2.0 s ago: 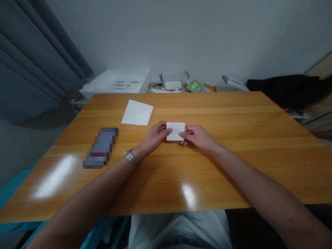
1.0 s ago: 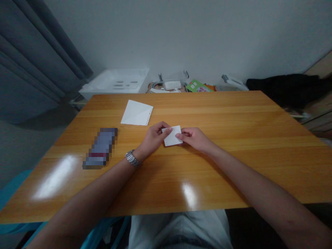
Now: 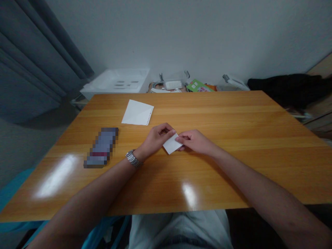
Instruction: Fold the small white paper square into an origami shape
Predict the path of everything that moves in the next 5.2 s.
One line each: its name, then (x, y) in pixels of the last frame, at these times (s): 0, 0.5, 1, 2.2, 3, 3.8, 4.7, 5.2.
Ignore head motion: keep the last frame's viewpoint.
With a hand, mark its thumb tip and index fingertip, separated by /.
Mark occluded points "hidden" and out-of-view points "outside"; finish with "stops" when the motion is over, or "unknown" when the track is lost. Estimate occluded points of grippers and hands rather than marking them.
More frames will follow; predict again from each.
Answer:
small folded white paper: (172, 144) (173, 143) (173, 143) (176, 138) (175, 135) stops
left hand: (176, 132)/(173, 135) (177, 133)/(174, 134) (175, 130)/(171, 134) (172, 138)/(173, 132) (173, 143)/(173, 134) (171, 139)/(173, 136) (172, 142)/(173, 135) (170, 135)/(170, 134)
right hand: (175, 139)/(178, 146) (176, 137)/(177, 143) (178, 136)/(177, 141) (181, 134)/(180, 134) (181, 138)/(176, 133) (181, 138)/(176, 134) (182, 137)/(176, 134) (183, 132)/(181, 129)

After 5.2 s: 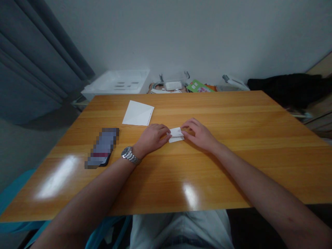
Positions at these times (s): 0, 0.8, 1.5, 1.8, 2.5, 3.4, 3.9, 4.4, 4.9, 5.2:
small folded white paper: (176, 135) (173, 131) (170, 129) (170, 130) (172, 132) (173, 132) (174, 133) (176, 133) (177, 136) (177, 136)
left hand: (170, 135)/(170, 135) (166, 127)/(164, 131) (157, 125)/(155, 129) (157, 126)/(155, 130) (165, 133)/(169, 129) (170, 137)/(172, 134) (172, 140)/(176, 135) (174, 144)/(178, 141) (176, 149)/(182, 139) (176, 149)/(183, 141)
right hand: (183, 132)/(181, 130) (180, 143)/(175, 140) (181, 139)/(176, 137) (181, 140)/(178, 137) (182, 139)/(179, 136) (181, 143)/(176, 134) (182, 136)/(180, 137) (184, 132)/(178, 128) (183, 133)/(179, 128) (183, 133)/(183, 131)

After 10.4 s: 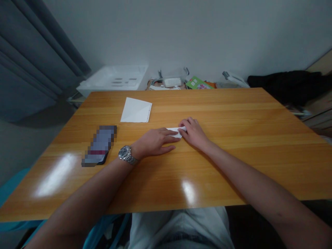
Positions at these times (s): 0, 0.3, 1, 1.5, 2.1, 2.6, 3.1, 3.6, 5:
right hand: (179, 130)/(180, 128) (179, 129)/(180, 128) (181, 131)/(181, 129) (181, 133)/(181, 127) (188, 147)/(181, 139) (187, 145)/(180, 138) (189, 141)/(184, 136) (191, 139)/(185, 133) (194, 135)/(188, 126)

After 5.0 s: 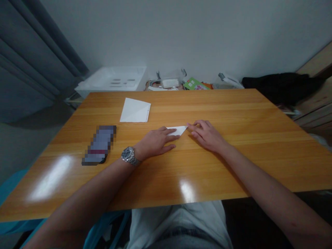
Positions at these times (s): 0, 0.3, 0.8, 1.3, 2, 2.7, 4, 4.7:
small folded white paper: (177, 130) (177, 130) (178, 130) (176, 129) (176, 130) (179, 133) (170, 138) (172, 135)
left hand: (176, 147)/(180, 138) (176, 147)/(180, 137) (176, 147)/(181, 137) (176, 148)/(180, 135) (173, 149)/(177, 140) (174, 150)/(181, 143) (170, 133)/(168, 129) (172, 130)/(172, 128)
right hand: (192, 134)/(186, 125) (188, 142)/(180, 135) (193, 130)/(189, 125) (187, 142)/(180, 132) (188, 139)/(180, 133) (187, 136)/(184, 125) (176, 135)/(176, 129) (178, 130)/(181, 129)

